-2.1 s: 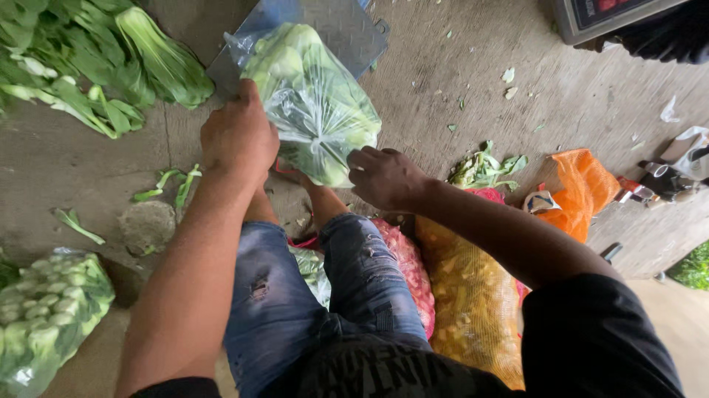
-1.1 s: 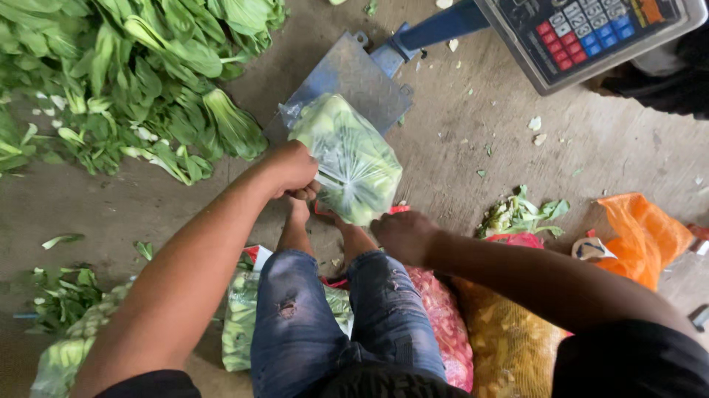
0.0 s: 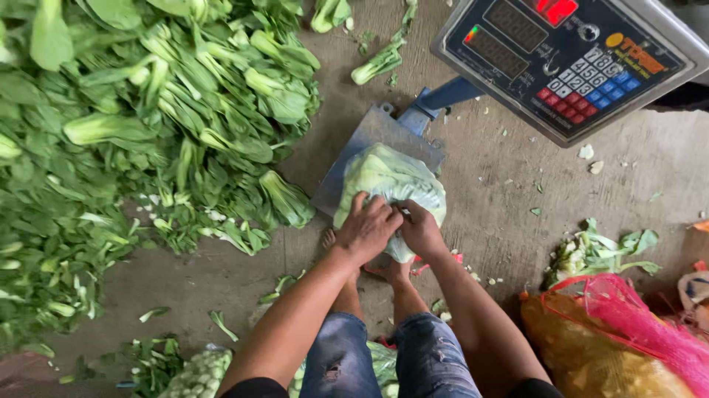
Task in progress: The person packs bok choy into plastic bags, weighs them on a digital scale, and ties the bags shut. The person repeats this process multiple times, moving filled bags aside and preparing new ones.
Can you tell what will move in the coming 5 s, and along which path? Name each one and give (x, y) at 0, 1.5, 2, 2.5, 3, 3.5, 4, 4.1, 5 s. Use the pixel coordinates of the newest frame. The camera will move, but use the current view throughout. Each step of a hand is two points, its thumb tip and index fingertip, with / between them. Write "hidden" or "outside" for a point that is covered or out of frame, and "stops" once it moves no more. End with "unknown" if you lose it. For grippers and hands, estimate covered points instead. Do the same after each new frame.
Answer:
tied plastic bag of bok choy: (393, 193) (393, 194) (385, 202) (379, 204) (378, 208) (381, 210) (378, 217) stops
left hand: (386, 220)/(393, 211) (372, 214)/(371, 211) (352, 215)/(351, 215) (384, 252)/(384, 246) (380, 245)/(381, 251) (381, 252)/(382, 250) (286, 281)/(290, 274) (314, 242)/(317, 244) (321, 253)/(320, 253)
right hand: (396, 211)/(394, 202) (391, 244)/(397, 247) (397, 249)/(402, 252) (386, 245)/(386, 239) (390, 250)/(375, 242) (395, 255)/(390, 234) (467, 241)/(485, 212) (521, 271)/(550, 238) (408, 371)/(415, 344)

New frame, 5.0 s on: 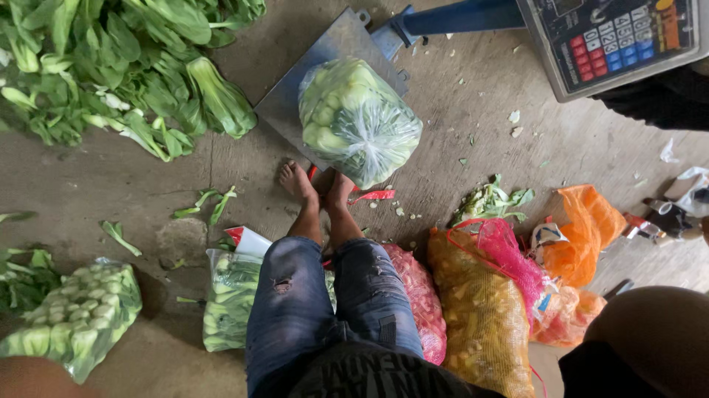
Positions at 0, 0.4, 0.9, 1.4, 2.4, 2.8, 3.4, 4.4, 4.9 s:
tied plastic bag of bok choy: (359, 122) (359, 122) (359, 122) (359, 122) (373, 127) (380, 148) (372, 139) (353, 137) (352, 166)
left hand: (283, 152)/(281, 151) (280, 153)/(275, 152) (278, 146)/(269, 144) (301, 157)/(292, 149) (378, 114)/(354, 106) (382, 154)/(378, 140) (356, 142)/(369, 124) (316, 124)/(310, 128) (349, 193)/(327, 185)
right hand: (382, 256)/(393, 235) (405, 234)/(418, 212) (465, 190)/(483, 164) (520, 191)/(544, 160) (425, 108)/(398, 119) (455, 141)/(452, 138) (421, 156)/(423, 122) (389, 120)/(377, 127) (389, 152)/(388, 133)

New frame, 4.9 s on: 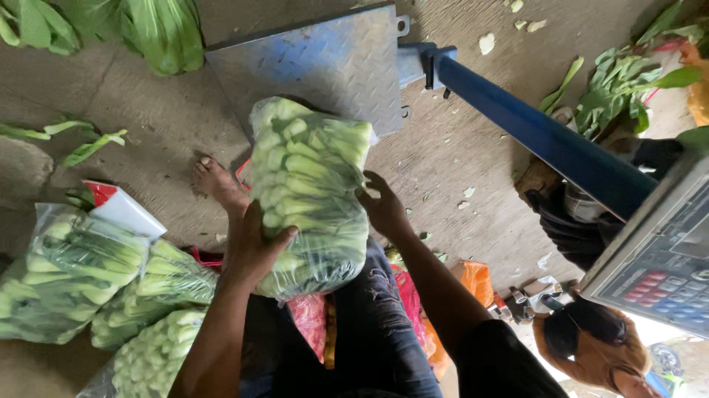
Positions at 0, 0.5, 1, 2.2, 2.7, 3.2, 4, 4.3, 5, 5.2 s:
tied plastic bag of bok choy: (308, 197) (301, 191) (301, 190) (367, 82) (363, 81) (345, 114) (353, 106) (356, 111) (346, 105) (331, 87)
left hand: (292, 233)/(268, 206) (289, 224)/(271, 192) (243, 209)/(251, 196) (343, 161)/(321, 126) (343, 150)/(333, 149) (333, 181)/(324, 182) (358, 176)/(312, 136) (356, 180)/(316, 136) (303, 129)/(273, 91) (251, 68)/(229, 37)
right hand: (356, 195)/(363, 171) (351, 152)/(335, 148) (364, 191)/(365, 189) outside outside (444, 15)/(440, 6) (398, 147)/(390, 126) (396, 160)/(381, 138) (379, 181)/(399, 150) (335, 150)/(355, 111)

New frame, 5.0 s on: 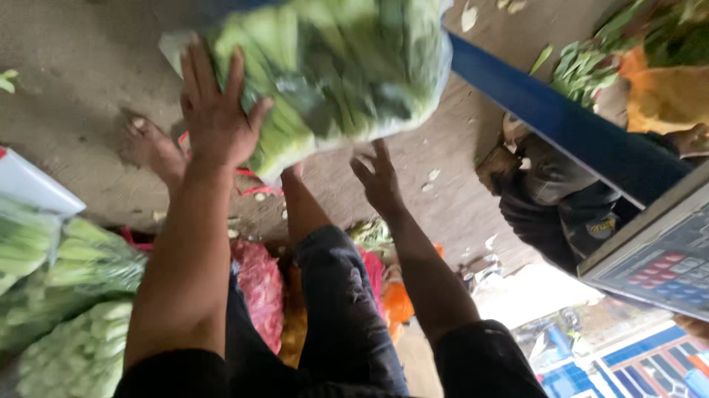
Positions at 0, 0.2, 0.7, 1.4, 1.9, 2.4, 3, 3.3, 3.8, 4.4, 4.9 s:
tied plastic bag of bok choy: (327, 72) (304, 51) (308, 43) (325, 36) (408, 44) (406, 49) (78, 200) (7, 232) (41, 240) (95, 295) (95, 295)
left hand: (273, 96)/(236, 45) (209, 11)/outside (294, 62)/outside (302, 49)/outside (345, 99)/(293, 51) (276, 109)/(279, 92) (71, 325)/(69, 288) outside outside/(14, 320) outside outside
right hand: (353, 162)/(375, 130) (308, 124)/(335, 81) (323, 109)/(326, 60) (398, 112)/(387, 111) (366, 39)/(350, 41) (363, 56)/(356, 56) outside outside outside outside outside

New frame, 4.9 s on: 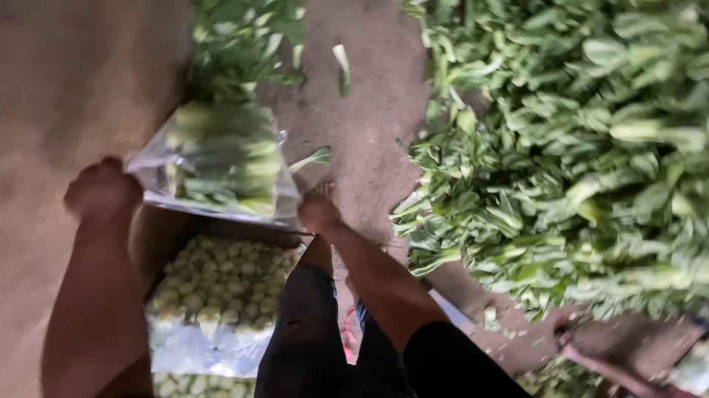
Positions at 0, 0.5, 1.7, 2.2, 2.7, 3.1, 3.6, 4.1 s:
open plastic bag of bok choy: (219, 160) (335, 281) outside stops
bunch of bok choy: hidden hidden hidden hidden hidden hidden (509, 279) (486, 287)
left hand: (126, 171)/(119, 164) (265, 267)/(265, 257) outside (425, 382)/(433, 363) (379, 344)/(380, 330) (367, 294)/(368, 283) (469, 269)/(479, 260) (509, 270)/(533, 261)
right hand: (301, 192)/(313, 182) (331, 361)/(326, 355) outside outside outside (365, 373)/(365, 366) (505, 271)/(530, 282) (493, 283)/(503, 291)

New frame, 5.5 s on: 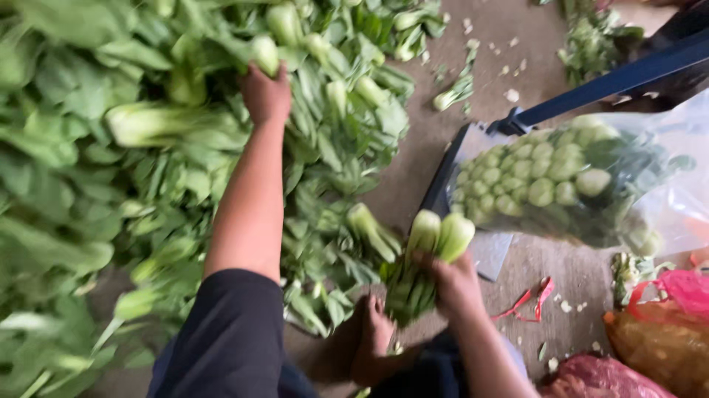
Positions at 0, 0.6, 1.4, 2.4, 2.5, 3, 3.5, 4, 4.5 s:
open plastic bag of bok choy: (565, 186) (565, 186) (565, 186) (565, 186) (565, 186) (565, 186) (565, 186) (581, 198) (619, 195)
bunch of bok choy: (432, 254) (441, 219) (407, 244) (390, 240) (374, 250) (393, 290) outside (684, 209) (600, 228)
bok choy head: (261, 55) (288, 147) hidden hidden hidden hidden hidden hidden hidden
small bok choy head: hidden (292, 103) (285, 112) (330, 210) hidden hidden hidden hidden hidden
left hand: (289, 38)/(244, 29) (300, 169)/(273, 131) (312, 112)/(267, 86) (338, 222)/(344, 196) (340, 236)/(353, 213) (340, 260)/(363, 245) (665, 368)/(608, 331) (586, 245)/(557, 221) (637, 243)/(603, 217)
right hand: (418, 256)/(420, 237) (410, 230)/(436, 193) (387, 260)/(443, 207) (379, 270)/(404, 205) (368, 286)/(384, 217) (403, 353)/(399, 271) outside outside/(683, 171) (582, 238)/(582, 207)

